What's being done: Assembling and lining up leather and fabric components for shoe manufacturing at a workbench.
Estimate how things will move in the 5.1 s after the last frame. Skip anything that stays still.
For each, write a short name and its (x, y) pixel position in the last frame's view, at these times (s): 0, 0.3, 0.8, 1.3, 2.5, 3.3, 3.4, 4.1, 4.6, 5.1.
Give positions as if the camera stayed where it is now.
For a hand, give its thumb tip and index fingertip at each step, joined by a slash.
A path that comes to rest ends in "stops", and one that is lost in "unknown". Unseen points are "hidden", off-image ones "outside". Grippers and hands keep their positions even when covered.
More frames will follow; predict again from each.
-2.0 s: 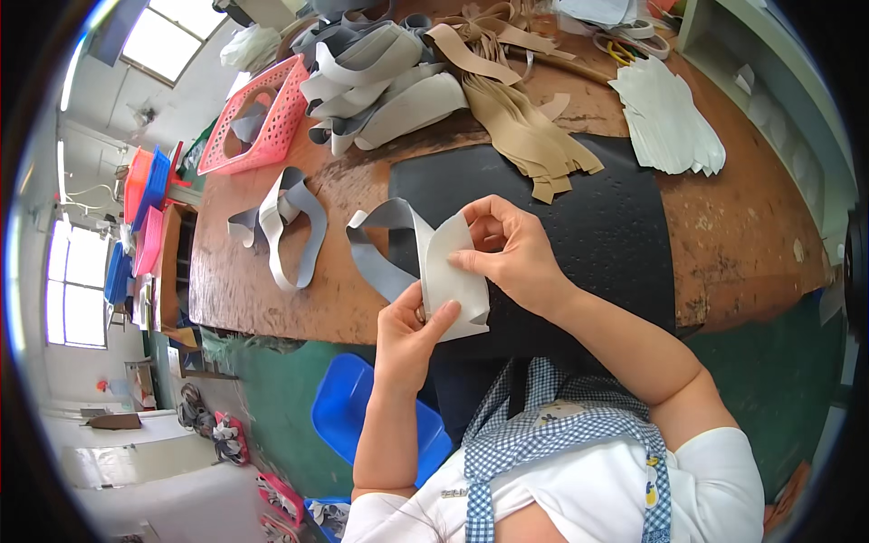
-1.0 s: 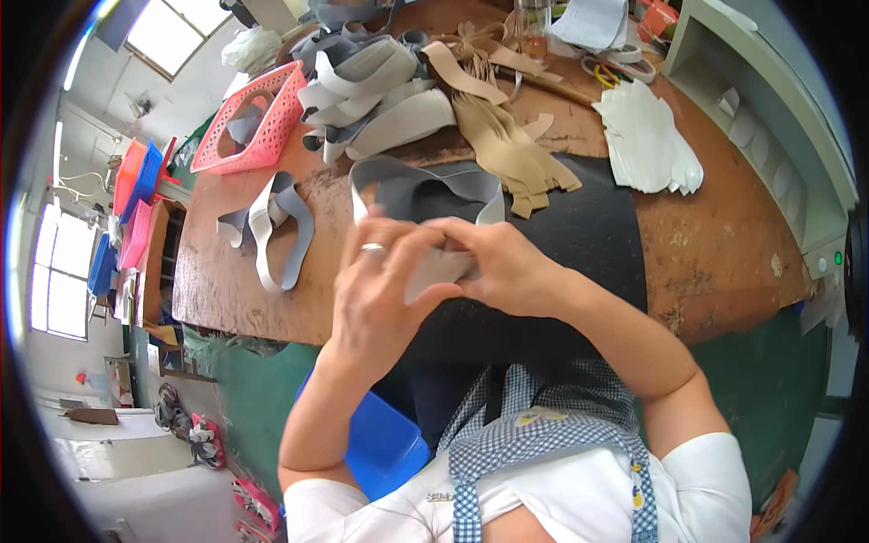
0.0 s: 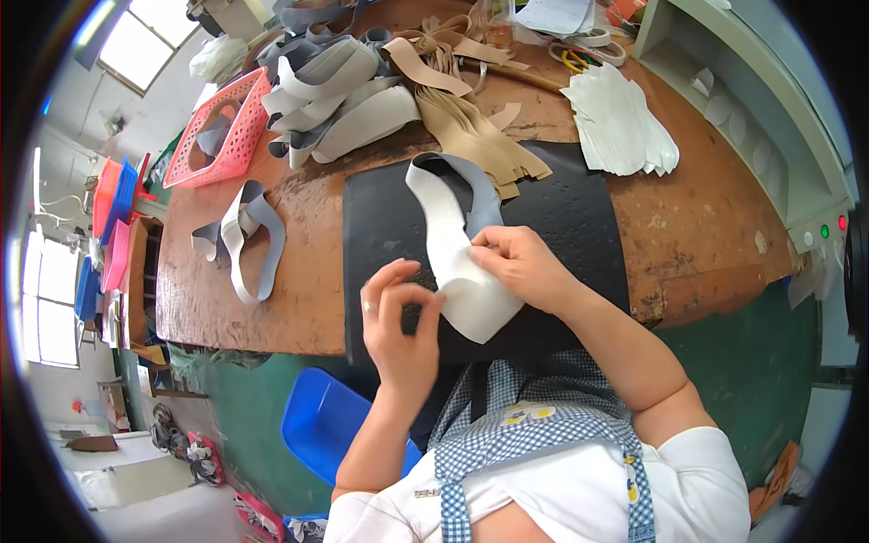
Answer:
grey leather shoe upper loop with white backing: (455, 247) (449, 251) (458, 247) (469, 264) (485, 277) (435, 250) (421, 248) (405, 253) (404, 264) (408, 268)
left hand: (431, 295)/(422, 297) (439, 280)/(425, 277) (477, 278)/(432, 211) (483, 301)/(448, 252) (492, 332)/(482, 299) (453, 289)/(453, 262) (439, 283)/(436, 255) (375, 270)/(380, 256) (413, 296)/(402, 265) (388, 295)/(384, 260)
right hand: (468, 250)/(469, 264) (459, 246)/(451, 264) (479, 321)/(469, 291) (491, 332)/(485, 327) (499, 362)/(481, 337) (439, 242)/(467, 272) (430, 213)/(449, 256) (429, 194)/(407, 242) (403, 255)/(430, 265) (414, 289)/(431, 290)

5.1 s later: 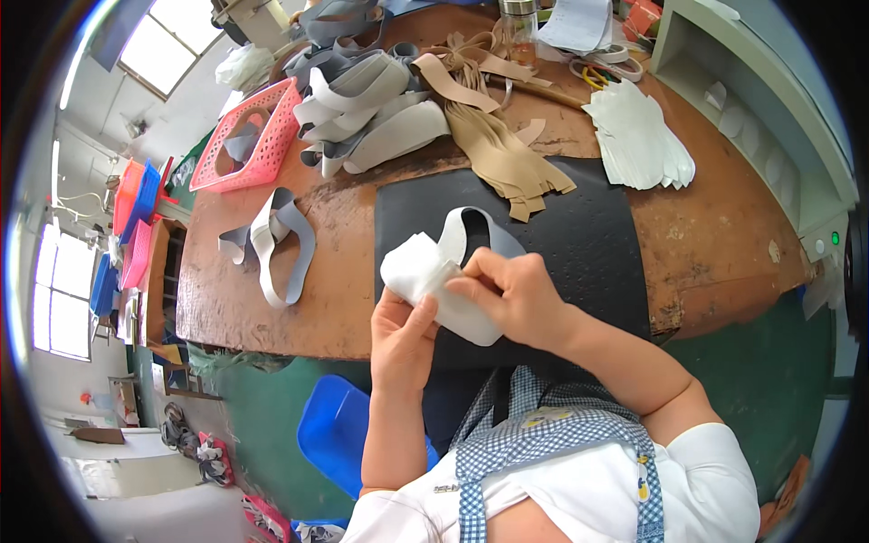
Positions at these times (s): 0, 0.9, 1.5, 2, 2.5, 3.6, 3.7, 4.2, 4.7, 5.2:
grey leather shoe upper loop with white backing: (445, 271) (411, 267) (416, 242) (425, 237) (425, 237) (425, 237) (425, 237) (421, 249) (426, 238) (449, 273)
tan lining strip: (455, 86) (455, 86) (444, 69) (496, 19) (586, 49) (581, 215) (584, 221) (681, 198) (495, 339) (468, 325)
left hand: (427, 296)/(422, 264) (298, 287)/(284, 256) (487, 340)/(475, 261) (480, 242)/(457, 165) (574, 48)/(569, 53) (569, 189)/(566, 201) (562, 241)/(555, 242) (427, 320)/(417, 277) (430, 288)/(425, 266) (458, 322)/(448, 300)
right hand: (452, 291)/(467, 292) (544, 210)/(520, 193) (438, 70)/(436, 55) outside outside (623, 187)/(587, 206) (633, 190)/(607, 204) (727, 242)/(673, 178) (490, 297)/(480, 308) (493, 305)/(478, 296)

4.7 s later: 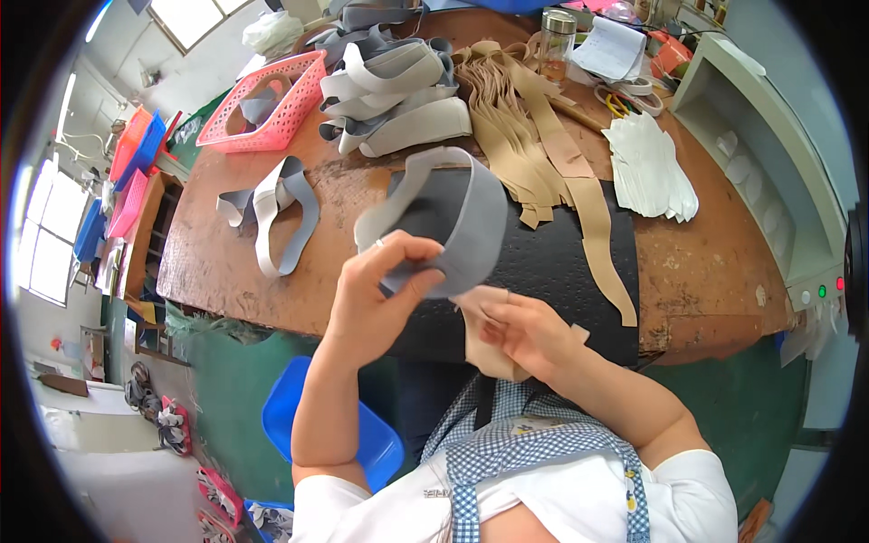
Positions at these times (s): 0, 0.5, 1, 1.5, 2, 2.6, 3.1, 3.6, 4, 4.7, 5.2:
grey leather shoe upper loop with white backing: (437, 228) (453, 266) (462, 271) (466, 266) (462, 272) (454, 272) (419, 228) (431, 274) (426, 282) (419, 296) (418, 301)
tan lining strip: (492, 337) (466, 319) (468, 323) (469, 321) (465, 319) (460, 313) (427, 211) (401, 274) (372, 293) (351, 294) (353, 293)
left hand: (435, 278)/(433, 255) (456, 315)/(449, 292) (461, 315)/(457, 286) (459, 313)/(454, 296) (438, 323)/(434, 311) (443, 332)/(440, 325) (391, 261)/(389, 252) (433, 324)/(427, 312) (435, 331)/(431, 319) (435, 323)/(435, 318) (433, 308)/(434, 303)
right hand: (488, 297)/(476, 306) (491, 304)/(478, 293) (499, 305)/(484, 288) (496, 312)/(483, 289) (515, 306)/(487, 266) (483, 289)/(476, 264) (448, 244)/(436, 201) (461, 289)/(459, 259) (455, 287)/(447, 259) (444, 282)/(441, 268) (442, 295)/(439, 280)

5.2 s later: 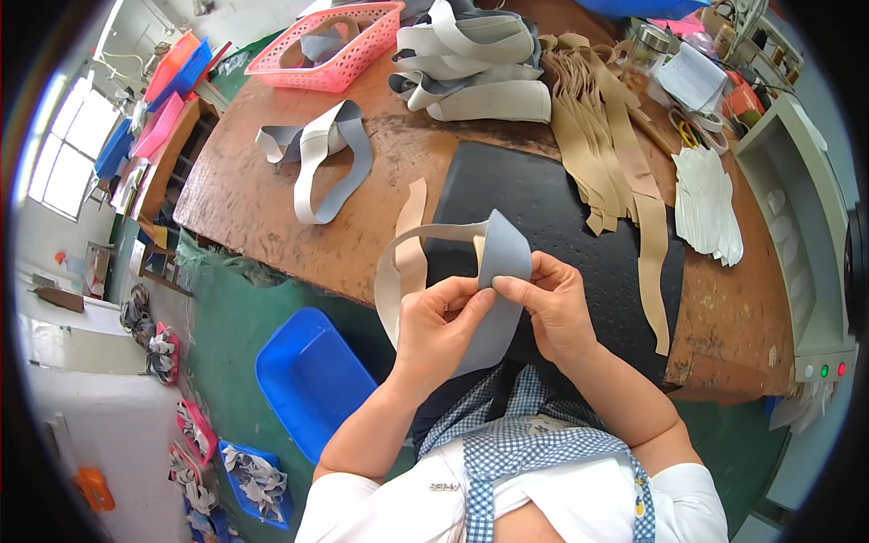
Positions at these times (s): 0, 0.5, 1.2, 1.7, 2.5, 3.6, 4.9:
grey leather shoe upper loop with white backing: (475, 282) (477, 288) (479, 289) (479, 291) (469, 227) (481, 253) (458, 261)
tan lining strip: (413, 261) (411, 266) (410, 268) (404, 282) (434, 260) (530, 232) (506, 226)
left hand: (491, 295)/(491, 289) (492, 301)/(489, 299) (491, 305)/(489, 304) (502, 311)/(499, 299) (466, 334)/(467, 320) (473, 228)/(493, 208) (379, 263)/(447, 241)
right hand: (504, 283)/(502, 266) (511, 267)/(514, 254) (511, 266)/(521, 263) (517, 264)/(522, 255) (533, 95)/(518, 95) (524, 332)/(523, 316) (503, 321)/(517, 279)

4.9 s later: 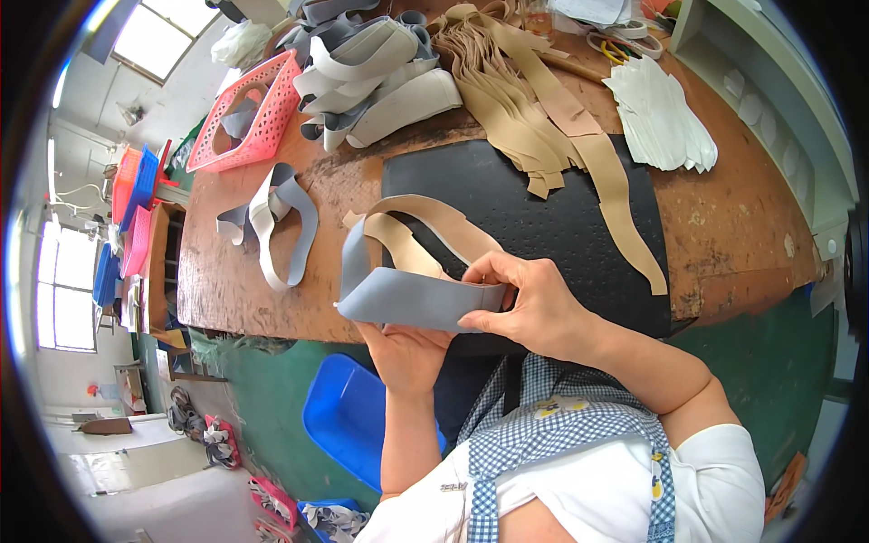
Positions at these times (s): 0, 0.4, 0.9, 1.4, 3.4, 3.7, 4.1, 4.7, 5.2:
grey leather shoe upper loop with white backing: (407, 282) (423, 276) (418, 275) (417, 278) (445, 292) (449, 295) (449, 294) (449, 296) (459, 297)
tan lining strip: (441, 231) (450, 229) (451, 229) (453, 233) (472, 242) stops
left hand: (344, 308)/(394, 267) (434, 315)/(440, 288) (453, 313)/(444, 296) (432, 309)/(425, 293) (444, 309)/(439, 298) (435, 307)/(437, 306) (440, 308)/(439, 305) (438, 305)/(436, 298) (463, 317)/(452, 300)
right hand: (466, 325)/(468, 279) (477, 328)/(485, 319) (479, 332)/(487, 315) (486, 339)/(495, 326) (485, 327)/(486, 319) (479, 329)/(468, 304) (480, 331)/(467, 300) (485, 335)/(468, 302) (482, 302)/(485, 299)

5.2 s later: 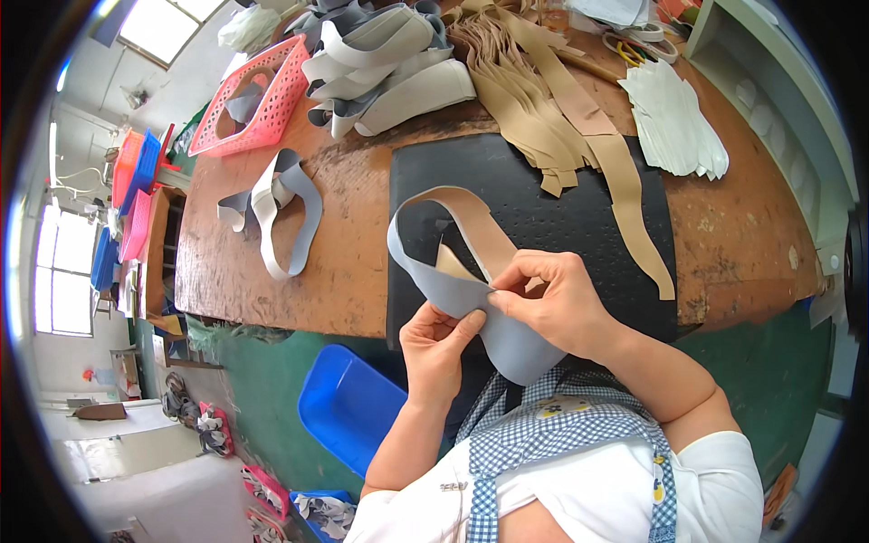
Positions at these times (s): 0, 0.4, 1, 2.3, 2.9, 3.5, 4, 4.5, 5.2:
grey leather shoe upper loop with white backing: (468, 292) (473, 291) (475, 293) (484, 303) (490, 300) (481, 218) (530, 253) (530, 271) (534, 249)
tan lining strip: (482, 233) (487, 232) (488, 232) (497, 234) (511, 218) (497, 216) (524, 280) (529, 285) (531, 272)
left hand: (472, 313)/(461, 295) (450, 294)/(449, 289) (463, 293)/(461, 279) (444, 285)/(439, 291) (462, 291)/(441, 268) (498, 310)/(520, 278) (514, 352)/(544, 314) (520, 341)/(538, 314) (509, 352)/(515, 338)
right hand: (493, 299)/(496, 296) (499, 306)/(505, 306) (496, 304)/(501, 303) (471, 299)/(473, 287) (455, 272)/(464, 270) (622, 259)/(634, 221) (623, 294)/(609, 268) (608, 336)/(600, 309) (539, 345)/(541, 327)

